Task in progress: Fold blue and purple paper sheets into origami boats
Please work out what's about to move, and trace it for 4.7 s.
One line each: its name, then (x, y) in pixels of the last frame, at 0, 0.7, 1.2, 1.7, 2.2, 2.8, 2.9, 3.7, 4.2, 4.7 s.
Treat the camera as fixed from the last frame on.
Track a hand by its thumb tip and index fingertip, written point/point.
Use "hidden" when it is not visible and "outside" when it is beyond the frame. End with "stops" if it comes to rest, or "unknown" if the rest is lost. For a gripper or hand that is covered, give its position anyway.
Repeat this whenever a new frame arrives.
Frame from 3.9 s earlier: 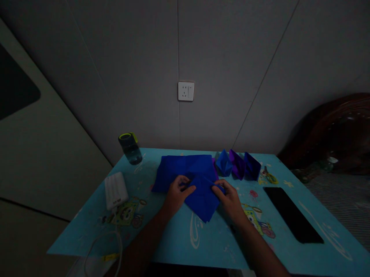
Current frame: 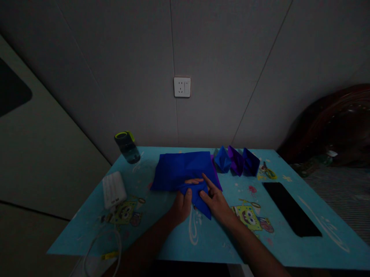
blue origami paper boat: (199, 197) (200, 195) (194, 184) (198, 193) (202, 189) (201, 186) (202, 188) (202, 196) stops
left hand: (191, 189)/(200, 184) (195, 185)/(196, 192) (196, 186)/(195, 181) (198, 190)/(198, 185) (196, 190)/(193, 189) (199, 195)/(196, 174) (200, 195)/(198, 182) (200, 192)/(198, 194) (197, 192)/(196, 192) (192, 190)/(192, 191)
right hand: (200, 190)/(200, 174) (206, 185)/(209, 199) (205, 198)/(196, 188) (203, 196)/(196, 184) (207, 191)/(204, 185) (205, 191)/(211, 187) (204, 191)/(209, 187) (205, 189)/(203, 187) (205, 190)/(205, 192) (206, 189)/(205, 193)

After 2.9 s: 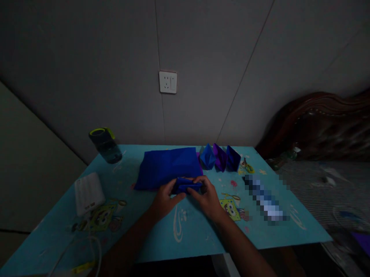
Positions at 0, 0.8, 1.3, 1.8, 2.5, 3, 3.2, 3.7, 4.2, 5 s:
blue origami paper boat: (187, 185) (186, 194) (186, 197) (185, 195) (183, 194) (184, 197) (185, 197) (185, 194) (192, 185) (192, 181)
left hand: (184, 192)/(183, 180) (184, 190)/(182, 192) (181, 189)/(181, 190) (177, 188)/(176, 189) (186, 193)/(183, 183) (186, 193)/(186, 181) (185, 192)/(186, 180) (181, 185)/(182, 181) (178, 187)/(175, 187) (184, 191)/(185, 185)
right hand: (188, 189)/(193, 184) (189, 186)/(188, 184) (189, 187)/(189, 189) (190, 186)/(189, 190) (188, 187)/(185, 184) (189, 186)/(187, 184) (189, 185)/(189, 185) (197, 184)/(197, 183) (219, 177)/(219, 176) (199, 180)/(197, 181)

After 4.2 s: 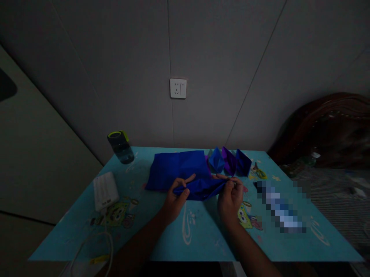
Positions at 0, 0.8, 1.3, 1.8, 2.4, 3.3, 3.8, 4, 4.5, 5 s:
blue origami paper boat: (201, 188) (202, 184) (194, 187) (188, 178) (189, 183) (194, 190) (188, 180) (190, 181) (189, 173) (187, 169)
left hand: (188, 189)/(184, 189) (193, 194)/(195, 187) (197, 184)/(201, 190) (186, 187)/(186, 190) (191, 190)/(191, 196) (190, 203)/(191, 205) (189, 190)/(191, 194) (189, 190)/(191, 195) (191, 190)/(186, 198) (185, 182)/(185, 198)
right hand: (229, 180)/(229, 180) (208, 182)/(207, 184) (197, 187)/(195, 189) (185, 175)/(187, 178) (197, 173)/(190, 182) (205, 171)/(196, 177) (195, 176)/(194, 187) (186, 183)/(190, 197) (187, 182)/(186, 197) (186, 182)/(187, 195)

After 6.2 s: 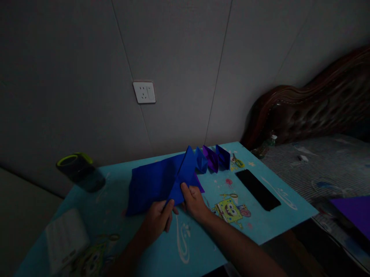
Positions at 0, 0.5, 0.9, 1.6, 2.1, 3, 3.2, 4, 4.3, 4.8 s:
blue origami paper boat: (183, 179) (185, 178) (180, 187) (172, 206) (173, 212) (175, 217) (167, 202) (172, 199) (170, 201) (171, 205)
left hand: (174, 199)/(175, 214) (172, 197)/(173, 214) (175, 201)/(176, 211) (175, 201)/(175, 214) (180, 209)/(177, 218) (172, 203)/(181, 200) (170, 195)/(170, 185) (168, 196)/(169, 186) (164, 194)/(168, 188) (167, 197)/(171, 191)
right hand: (183, 184)/(183, 205) (186, 180)/(185, 201) (180, 186)/(183, 206) (176, 192)/(181, 212) (178, 189)/(180, 202) (187, 178)/(180, 180) (177, 189)/(174, 180) (174, 196)/(170, 197) (176, 195)/(170, 192) (176, 201)/(168, 194)

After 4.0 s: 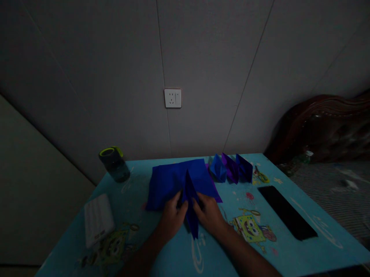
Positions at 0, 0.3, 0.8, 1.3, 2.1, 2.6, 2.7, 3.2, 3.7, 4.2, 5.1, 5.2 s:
blue origami paper boat: (190, 202) (188, 205) (189, 208) (188, 208) (173, 191) (173, 191) (177, 188) (272, 199) (232, 185) (245, 191) (236, 174) (216, 175)
creased blue paper sheet: (179, 182) (179, 182) (179, 182) (179, 182) (179, 182) (179, 182) (179, 182) (182, 187) (180, 189) (178, 194) (161, 202) (159, 203)
stack of blue and purple paper: (180, 184) (180, 184) (180, 184) (180, 184) (180, 184) (180, 184) (180, 184) (184, 189) (183, 191) (182, 195) (165, 201) (163, 201)
left hand: (187, 199)/(187, 189) (183, 197)/(186, 190) (186, 200)/(189, 194) (185, 197)/(189, 193) (167, 185)/(169, 183) unknown
right hand: (193, 199)/(188, 200) (194, 199)/(188, 195) (194, 206)/(186, 197) (194, 202)/(186, 192) (182, 225)/(179, 206) (185, 213)/(180, 208) (191, 209)/(186, 204) (283, 233)/(274, 219) (241, 214)/(234, 203) (255, 227)/(246, 212) (246, 201)/(238, 191) (226, 200)/(218, 191)

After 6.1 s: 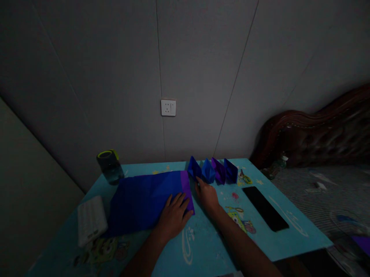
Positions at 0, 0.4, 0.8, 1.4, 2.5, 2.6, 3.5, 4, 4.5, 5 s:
creased blue paper sheet: (149, 199) (150, 199) (151, 198) (150, 198) (150, 198) (150, 198) (176, 182) (168, 195) (177, 200) (197, 212)
stack of blue and purple paper: (153, 199) (153, 200) (152, 199) (145, 205) (135, 211) stops
left hand: (192, 212)/(191, 200) (186, 205)/(185, 193) (164, 202)/(156, 192) (156, 202)/(149, 194) (154, 199)/(148, 191) (153, 198)/(148, 190) (166, 195)/(167, 188) (159, 210)/(159, 200) (161, 207)/(165, 198) (158, 233)/(168, 238)
right hand: (198, 185)/(196, 178) (193, 196)/(189, 192) (183, 200)/(182, 192) (179, 200)/(180, 188) (181, 188)/(178, 186) (182, 187)/(180, 186) (198, 198)/(194, 190) (189, 209)/(184, 196) (199, 196)/(190, 196) (219, 243)/(205, 234)

